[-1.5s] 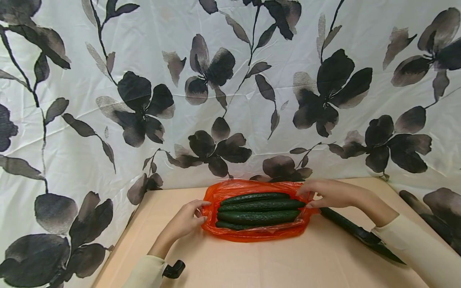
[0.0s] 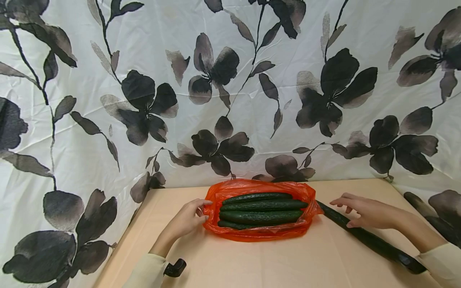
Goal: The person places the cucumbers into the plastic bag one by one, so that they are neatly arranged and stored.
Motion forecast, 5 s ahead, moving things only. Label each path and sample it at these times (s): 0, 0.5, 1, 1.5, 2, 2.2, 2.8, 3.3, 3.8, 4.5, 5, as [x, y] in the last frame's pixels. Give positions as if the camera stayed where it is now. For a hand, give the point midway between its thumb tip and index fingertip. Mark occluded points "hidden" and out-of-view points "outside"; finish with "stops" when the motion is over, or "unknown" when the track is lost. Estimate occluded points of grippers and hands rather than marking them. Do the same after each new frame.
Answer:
long dark green cucumber: [367, 238] [367, 238] [368, 237] [367, 230] [363, 213] [358, 208] [330, 197] [299, 188] [278, 189] [257, 192] [256, 197]
right hand: [337, 218] [339, 225] [342, 223] [344, 218] [343, 204] [340, 197] [316, 191] [293, 187] [273, 187] [252, 190] [250, 197]

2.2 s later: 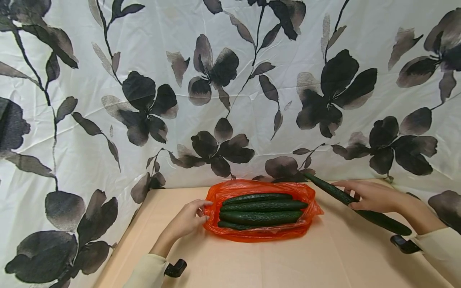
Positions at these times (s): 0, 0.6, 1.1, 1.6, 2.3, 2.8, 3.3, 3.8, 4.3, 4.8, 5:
long dark green cucumber: [357, 206] [330, 194] [300, 187] [279, 187] [259, 190] [258, 196] stops
right hand: [339, 196] [316, 190] [293, 186] [273, 187] [252, 189] [251, 196] [253, 198] [256, 198] [259, 198] stops

